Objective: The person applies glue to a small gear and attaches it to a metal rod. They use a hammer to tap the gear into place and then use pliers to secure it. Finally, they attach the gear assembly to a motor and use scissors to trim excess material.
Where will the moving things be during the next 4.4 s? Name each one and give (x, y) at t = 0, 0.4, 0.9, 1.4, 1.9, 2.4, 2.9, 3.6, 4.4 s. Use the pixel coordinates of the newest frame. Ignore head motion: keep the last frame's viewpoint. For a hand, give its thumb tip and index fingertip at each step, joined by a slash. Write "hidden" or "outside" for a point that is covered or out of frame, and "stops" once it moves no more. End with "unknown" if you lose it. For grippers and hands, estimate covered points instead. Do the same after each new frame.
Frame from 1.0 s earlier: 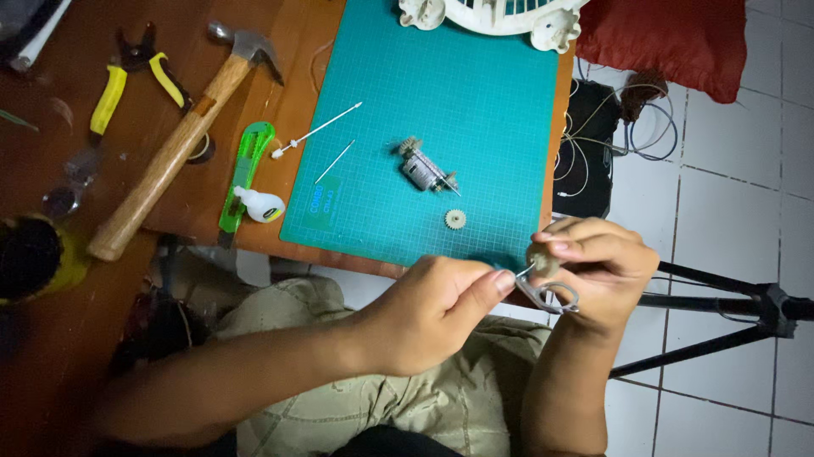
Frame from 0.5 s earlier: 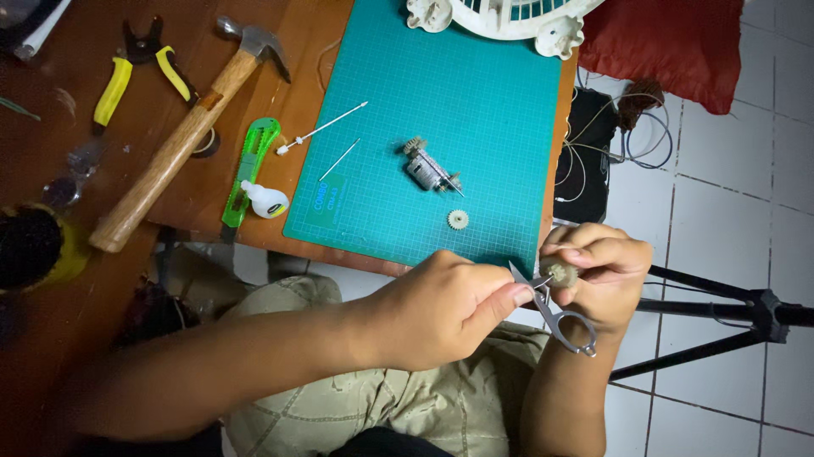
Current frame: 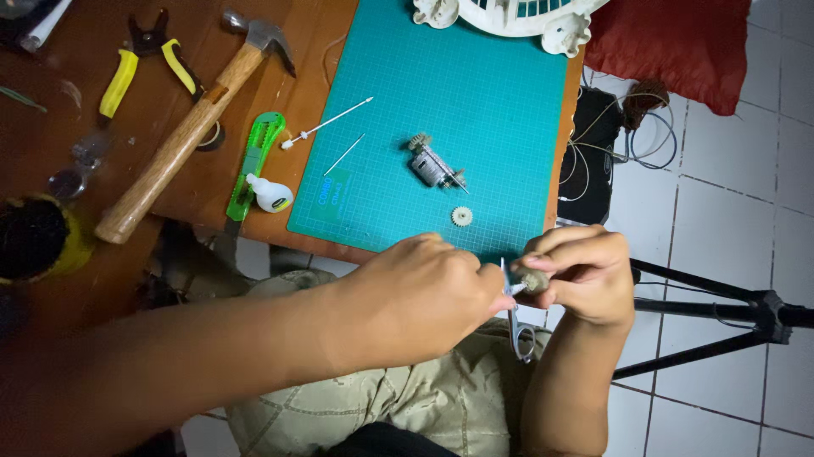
small metal scissors: (513, 305) (515, 301) (494, 262) (498, 267) (506, 277) (512, 283) (518, 281) (473, 275) (494, 280)
grey-beige plastic gear: (533, 279) (534, 274) (511, 257) (512, 261) (525, 240) (539, 242) (536, 244) (552, 226) (513, 247)
left hand: (503, 312)/(470, 303) (495, 302)/(467, 297) (463, 281)/(448, 277) (460, 288)/(454, 283) (501, 261)/(469, 288) (498, 276)/(473, 310) (507, 269)/(475, 310) (473, 275)/(444, 285) (483, 269)/(454, 310)
right hand: (534, 304)/(530, 259) (540, 287)/(523, 253) (518, 265)/(509, 243) (523, 265)/(511, 248) (531, 250)/(520, 222) (556, 254)/(540, 224) (545, 260)/(537, 226) (537, 239)/(552, 211) (508, 266)/(516, 222)

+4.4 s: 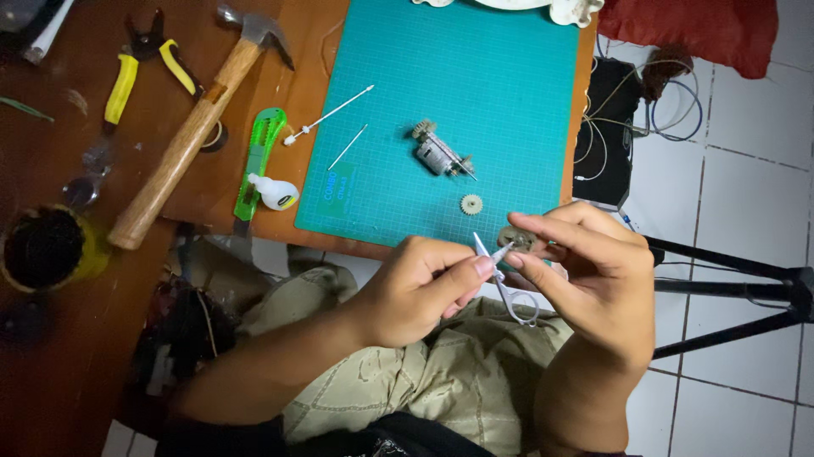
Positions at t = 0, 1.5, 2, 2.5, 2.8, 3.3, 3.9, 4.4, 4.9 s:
small metal scissors: (497, 275) (501, 263) (512, 232) (572, 274) (545, 286) (573, 275) (507, 233) (520, 250) (499, 225)
grey-beige plastic gear: (516, 240) (513, 252) (542, 226) (552, 241) (544, 250) (543, 244) (550, 246) (544, 249) (539, 227)
left hand: (485, 265)/(457, 307) (478, 287)/(465, 286) (522, 268)/(495, 262) (527, 269)/(519, 264) (524, 266)/(517, 264) (529, 258)/(515, 258) (513, 259)/(487, 270) (526, 277)/(502, 286) (491, 249)/(485, 247)
right hand: (512, 259)/(519, 213) (523, 254)/(522, 241) (554, 234)/(559, 220) (563, 242)/(560, 232) (558, 238)/(545, 241) (558, 238)/(549, 232) (566, 241)/(555, 237) (557, 251)/(550, 238) (549, 229)/(543, 217)

